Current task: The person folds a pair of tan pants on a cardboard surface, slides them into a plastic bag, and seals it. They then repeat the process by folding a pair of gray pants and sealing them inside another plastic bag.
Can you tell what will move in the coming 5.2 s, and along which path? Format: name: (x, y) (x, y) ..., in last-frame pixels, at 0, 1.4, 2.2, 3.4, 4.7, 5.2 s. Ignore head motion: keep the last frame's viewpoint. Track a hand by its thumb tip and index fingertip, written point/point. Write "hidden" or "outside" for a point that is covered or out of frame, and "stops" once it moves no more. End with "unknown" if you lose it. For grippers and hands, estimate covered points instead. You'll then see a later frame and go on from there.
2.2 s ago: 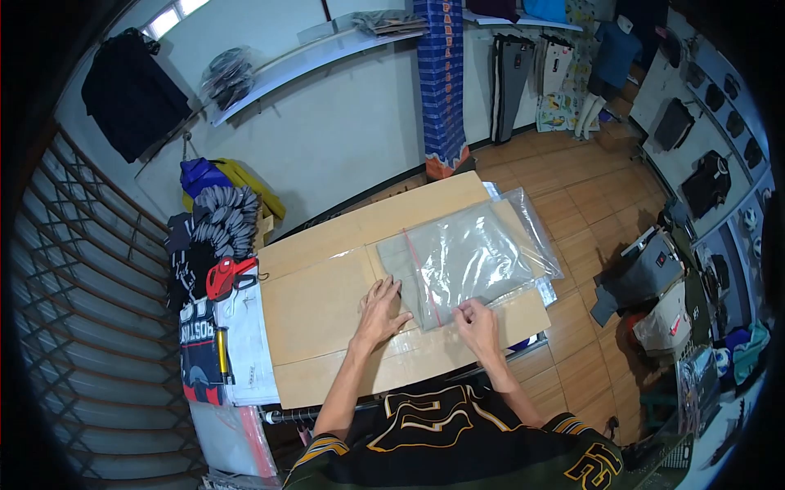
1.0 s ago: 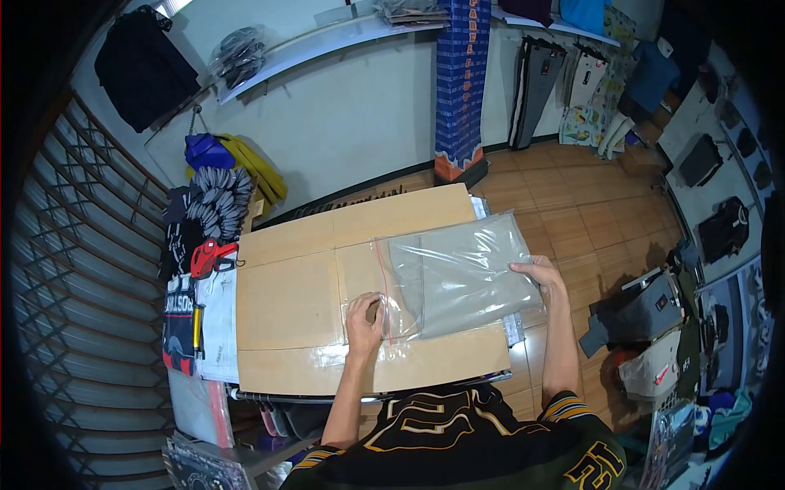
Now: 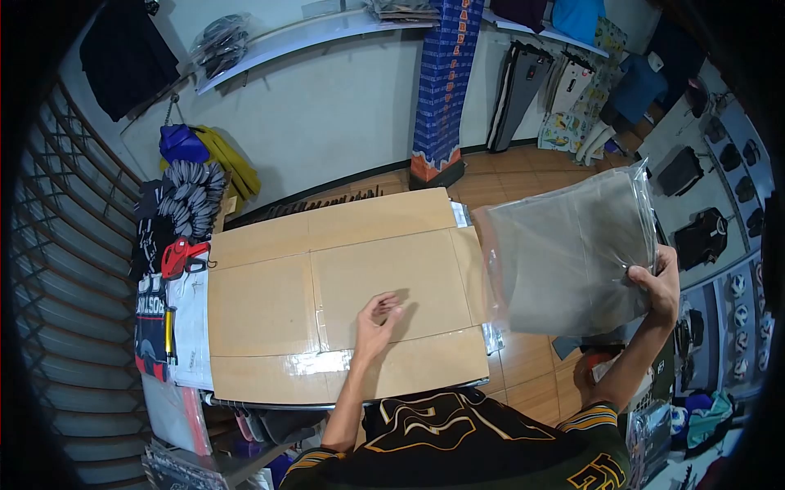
clear plastic bag with red zip strip: (569, 257) (420, 305) (413, 325) stops
folded tan pants: (577, 256) (421, 295) (415, 318) stops
left hand: (400, 310)/(393, 293) (367, 349)/(352, 337) (337, 368)/(341, 372) (345, 372)/(349, 378) (356, 373)/(357, 379) (361, 373)/(361, 379)
right hand: (631, 271)/(631, 263) (481, 363)/(485, 363) (464, 391)/(458, 395) (460, 388)/(454, 392) (450, 386)/(443, 388) (444, 384)/(438, 387)

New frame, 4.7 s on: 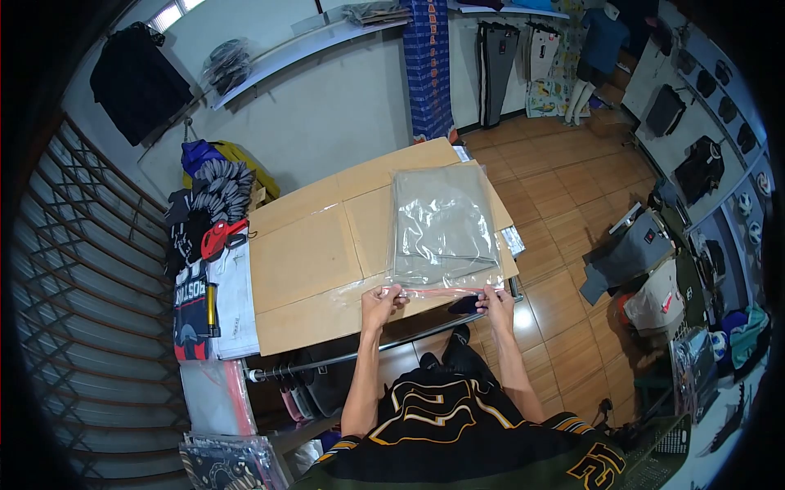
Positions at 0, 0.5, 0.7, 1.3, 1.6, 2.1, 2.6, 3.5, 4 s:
left hand: (399, 284)/(400, 293) (403, 284)/(404, 293) (408, 283)/(410, 294) (415, 284)/(416, 297) (415, 285)/(415, 299) (419, 284)/(421, 296) (426, 286)/(427, 294) (396, 286)/(401, 293) (394, 267)/(375, 259)
right hand: (486, 284)/(481, 291) (480, 284)/(476, 290) (475, 283)/(470, 291) (470, 283)/(463, 293) (468, 284)/(462, 292) (464, 284)/(459, 292) (461, 286)/(456, 293) (502, 279)/(497, 286) (499, 242)/(508, 248)

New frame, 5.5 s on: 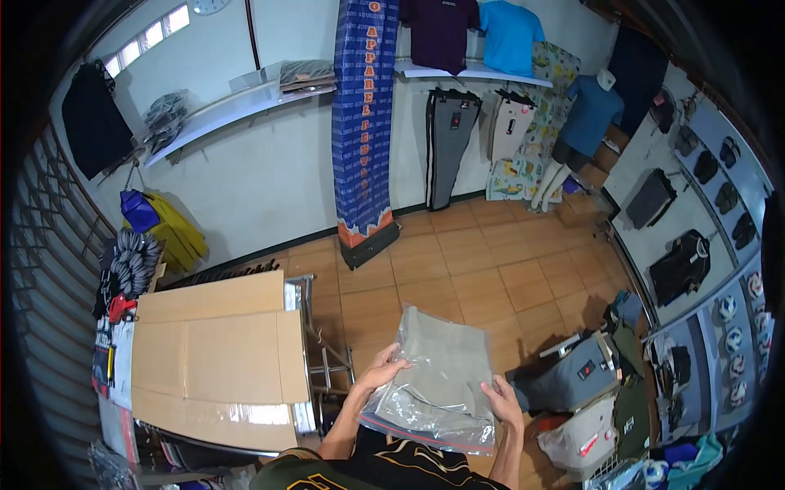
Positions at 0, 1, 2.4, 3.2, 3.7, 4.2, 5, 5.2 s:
clear plastic bag with red zip strip: (435, 382) (370, 180) (305, 69) stops
folded tan pants: (437, 374) (368, 176) (305, 68) stops
left hand: (410, 363)/(401, 343) (342, 170)/(343, 165) (288, 68)/(282, 62) (290, 66)/(286, 61) (300, 161)/(303, 161) (363, 181)/(355, 185) (405, 273)/(396, 271) (432, 273)/(427, 266)
right hand: (481, 385)/(485, 385) (399, 164)/(400, 165) (324, 60)/(328, 56) (323, 79)/(324, 73) (386, 162)/(388, 162) (374, 166)/(373, 164) (470, 331)/(472, 333) (485, 345)/(482, 350)

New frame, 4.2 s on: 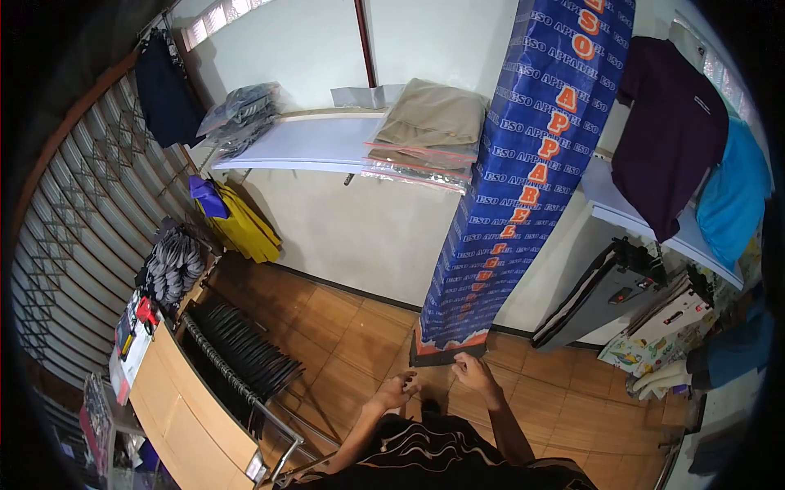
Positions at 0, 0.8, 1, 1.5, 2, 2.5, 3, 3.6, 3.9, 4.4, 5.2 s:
left hand: (419, 387)/(413, 375) outside/(384, 489) outside outside outside outside outside outside outside unknown
right hand: (453, 366)/(457, 357) outside outside outside outside outside outside outside outside outside outside

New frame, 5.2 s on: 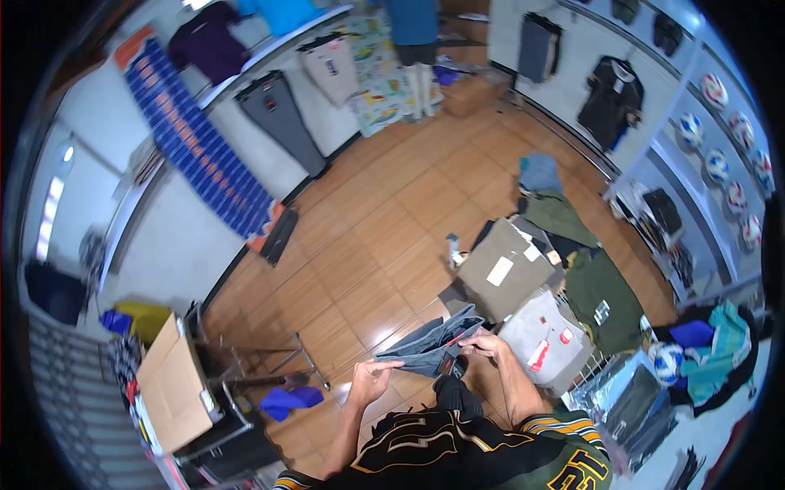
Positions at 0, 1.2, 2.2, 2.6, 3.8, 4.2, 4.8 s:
gray pants with tags: (428, 347) (159, 436) (176, 394) (178, 395) (162, 403) stops
left hand: (388, 368)/(400, 362) (166, 468)/(159, 464) (168, 419)/(168, 418) (163, 396)/(160, 390) (147, 413)/(144, 409) stops
right hand: (460, 345)/(458, 339) (136, 372)/(135, 366) (171, 389)/(166, 380) (175, 393)/(172, 386) (174, 393)/(173, 383) (171, 398)/(169, 387) (173, 389)/(172, 378)

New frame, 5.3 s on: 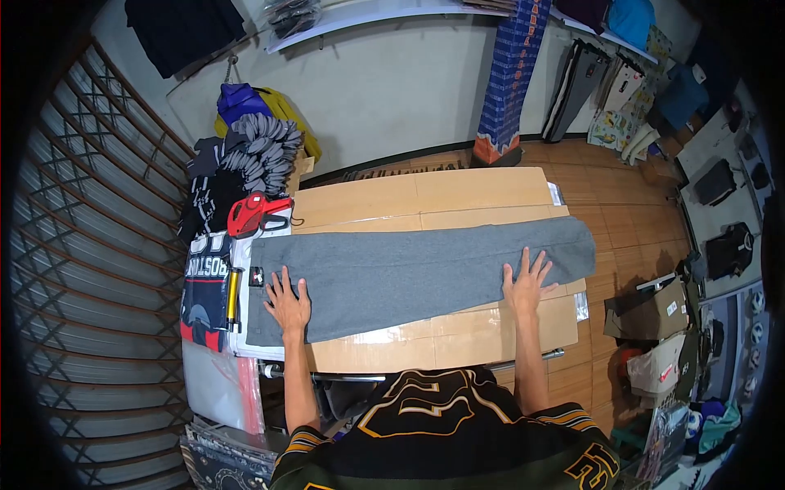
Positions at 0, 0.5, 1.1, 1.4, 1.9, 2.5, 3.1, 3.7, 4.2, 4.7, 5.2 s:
gray pants with tags: (417, 276) (417, 276) (417, 276) (417, 276) (424, 272) (430, 270) (311, 333) (311, 333) (336, 282) (332, 284) (397, 286)
cardboard folding board: (427, 271) (427, 271) (427, 271) (428, 270) (429, 271) (431, 270) (405, 273) (406, 274) (416, 267) (427, 268) (427, 268)

